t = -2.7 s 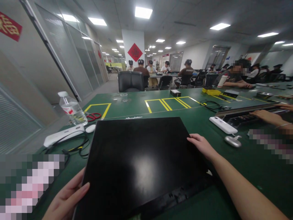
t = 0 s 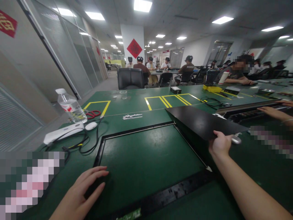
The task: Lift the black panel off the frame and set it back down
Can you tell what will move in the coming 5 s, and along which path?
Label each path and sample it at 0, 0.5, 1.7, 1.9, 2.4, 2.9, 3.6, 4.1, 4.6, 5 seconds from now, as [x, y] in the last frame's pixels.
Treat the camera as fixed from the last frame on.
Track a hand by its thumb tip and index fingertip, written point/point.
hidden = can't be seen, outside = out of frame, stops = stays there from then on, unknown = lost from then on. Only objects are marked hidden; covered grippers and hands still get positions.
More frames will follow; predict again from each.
thin glossy black panel: [202, 121] [202, 121] [181, 123] [164, 132] [139, 156] [131, 159] [139, 161] [142, 162] stops
left hand: [102, 185]/[109, 175] [106, 192]/[114, 173] [92, 172]/[98, 162] [77, 165]/[93, 156] unknown
right hand: [213, 131]/[224, 131] [213, 132]/[222, 131] [212, 132]/[212, 126] [209, 135]/[202, 127] [193, 141]/[183, 132] [188, 139]/[185, 135] [190, 137]/[192, 137] [191, 138]/[191, 139] [189, 140]/[190, 141] [187, 141]/[187, 143]

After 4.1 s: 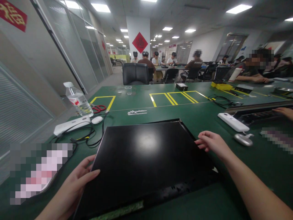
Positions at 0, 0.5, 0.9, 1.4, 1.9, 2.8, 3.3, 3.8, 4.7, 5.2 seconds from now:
left hand: [106, 174]/[102, 152] [106, 172]/[103, 153] [107, 169]/[104, 152] [106, 170]/[104, 151] [100, 167]/[102, 151] [102, 171]/[103, 157] [104, 170]/[105, 158] [103, 172]/[105, 158] [97, 203]/[110, 192] [96, 205]/[112, 198]
right hand: [198, 137]/[199, 137] [196, 138]/[197, 140] [194, 140]/[193, 142] stops

